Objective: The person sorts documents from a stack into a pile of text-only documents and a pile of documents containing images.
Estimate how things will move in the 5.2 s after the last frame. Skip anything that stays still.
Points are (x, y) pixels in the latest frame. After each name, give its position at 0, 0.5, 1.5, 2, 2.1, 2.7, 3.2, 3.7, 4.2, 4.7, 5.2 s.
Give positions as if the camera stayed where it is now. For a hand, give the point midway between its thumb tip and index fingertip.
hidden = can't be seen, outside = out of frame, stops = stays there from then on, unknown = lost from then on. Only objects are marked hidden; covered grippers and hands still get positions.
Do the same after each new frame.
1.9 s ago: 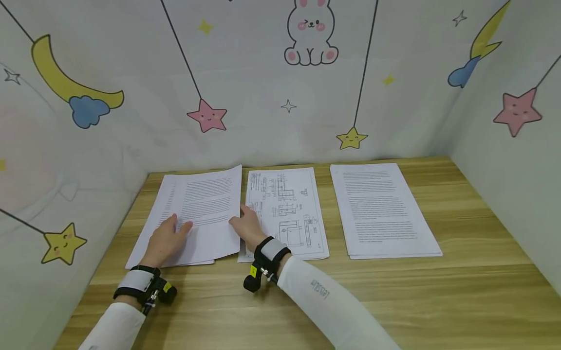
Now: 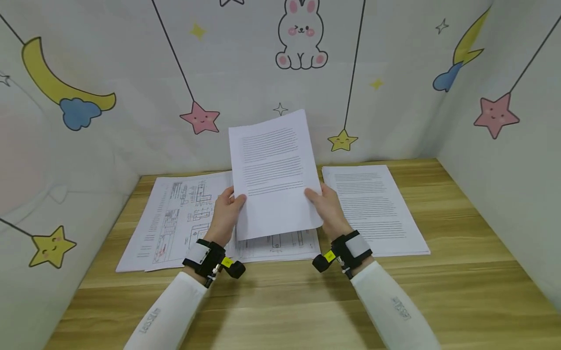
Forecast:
half-page text sheet: (273, 175) (322, 177) (368, 205) stops
left hand: (240, 189) (285, 192) (337, 224) (333, 227) (332, 228) (294, 207) (234, 199) (183, 205) (164, 218) stops
right hand: (301, 186) (346, 188) (397, 208) (398, 212) (398, 213) (364, 190) (310, 186) (259, 194) (226, 203) (219, 206) (225, 204)

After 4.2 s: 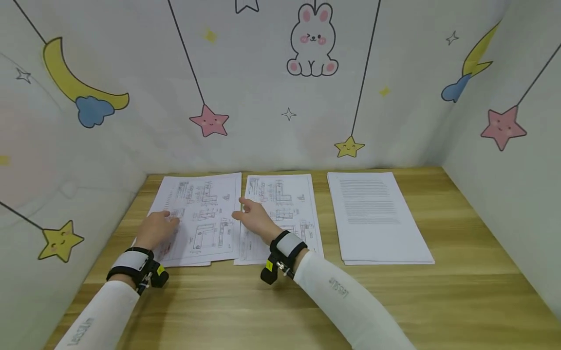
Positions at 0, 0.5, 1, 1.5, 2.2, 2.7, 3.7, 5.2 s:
technical drawing sheet: (201, 218) (201, 218) (201, 218) (202, 220) (211, 204) (250, 193) (281, 216) (282, 214)
left hand: (170, 217) (170, 219) (170, 217) (170, 218) (179, 209) (216, 194) (242, 211) (159, 216)
right hand: (232, 204) (225, 207) (231, 205) (226, 214) (230, 207) (265, 197) (305, 209) (234, 209)

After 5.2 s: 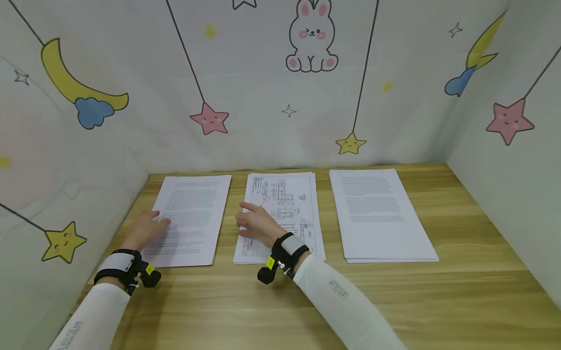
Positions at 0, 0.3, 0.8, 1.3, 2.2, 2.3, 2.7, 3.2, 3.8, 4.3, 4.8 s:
full-page text sheet: (185, 219) (185, 219) (187, 218) (191, 219) (210, 213) (213, 209) (231, 198) (274, 184) (333, 183) (370, 199) (377, 209)
left hand: (160, 216) (160, 221) (162, 223) (167, 223) (183, 219) (180, 214) (195, 203) (238, 200) (291, 203) (325, 214) (340, 226)
right hand: (235, 208) (230, 211) (227, 214) (231, 215) (230, 214) (234, 210) (254, 200) (299, 185) (357, 183) (394, 195) (402, 207)

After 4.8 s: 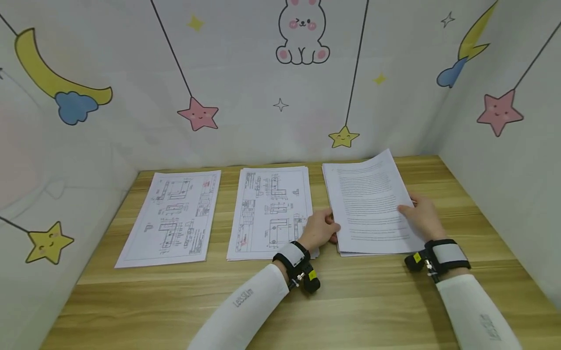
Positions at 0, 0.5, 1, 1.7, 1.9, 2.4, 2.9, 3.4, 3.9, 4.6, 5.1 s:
technical drawing sheet with red stamp: (172, 217) (172, 217) (172, 217) (172, 217) (172, 217) (172, 217) (172, 217) (172, 217) (181, 216) (181, 216) (191, 215)
left hand: (333, 220) (331, 225) (306, 203) (236, 199) (216, 203) (175, 211) (158, 216) (158, 216) (159, 218) (160, 219) (170, 219)
right hand: (394, 200) (396, 204) (360, 191) (299, 190) (273, 193) (234, 198) (213, 212) (211, 212) (213, 212) (219, 209) (221, 212)

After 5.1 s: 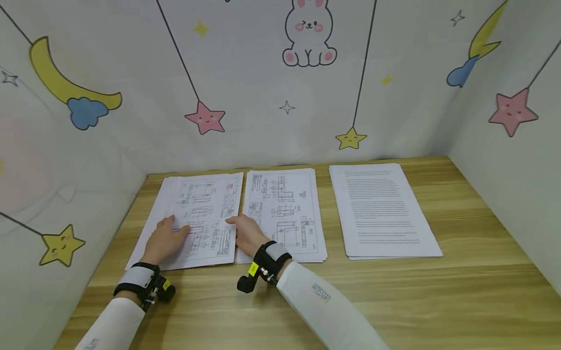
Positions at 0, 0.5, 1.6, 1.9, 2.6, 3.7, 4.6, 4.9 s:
technical drawing sheet with red stamp: (199, 218) (206, 216) (273, 208) (280, 214) (285, 215) (289, 212) stops
text sheet with several paragraphs: (161, 209) (161, 209) (161, 209) (161, 209) (161, 209) (161, 209) (193, 220) (196, 221)
left hand: (177, 221) (187, 221) (234, 207) (240, 212) (241, 217) (166, 219) (166, 223) (171, 222)
right hand: (228, 215) (231, 217) (298, 209) (303, 211) (312, 218) (231, 209) (234, 211) (228, 210)

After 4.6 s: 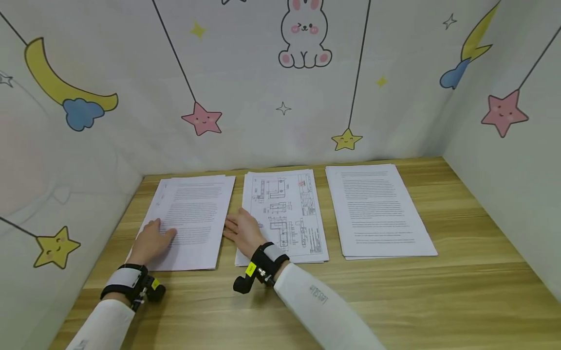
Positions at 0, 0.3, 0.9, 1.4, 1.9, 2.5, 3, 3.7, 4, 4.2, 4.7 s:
text sheet with several paragraphs: (189, 221) (193, 222) (211, 219) (229, 200) (268, 182) (336, 185) (369, 197) (377, 208) stops
left hand: (163, 224) (168, 224) (186, 224) (190, 206) (234, 195) (297, 204) (324, 215) (333, 224) (322, 220) (303, 206) (235, 186)
right hand: (231, 211) (225, 211) (228, 216) (248, 199) (291, 184) (357, 183) (389, 191) (402, 202) (401, 199) (386, 193) (342, 185)

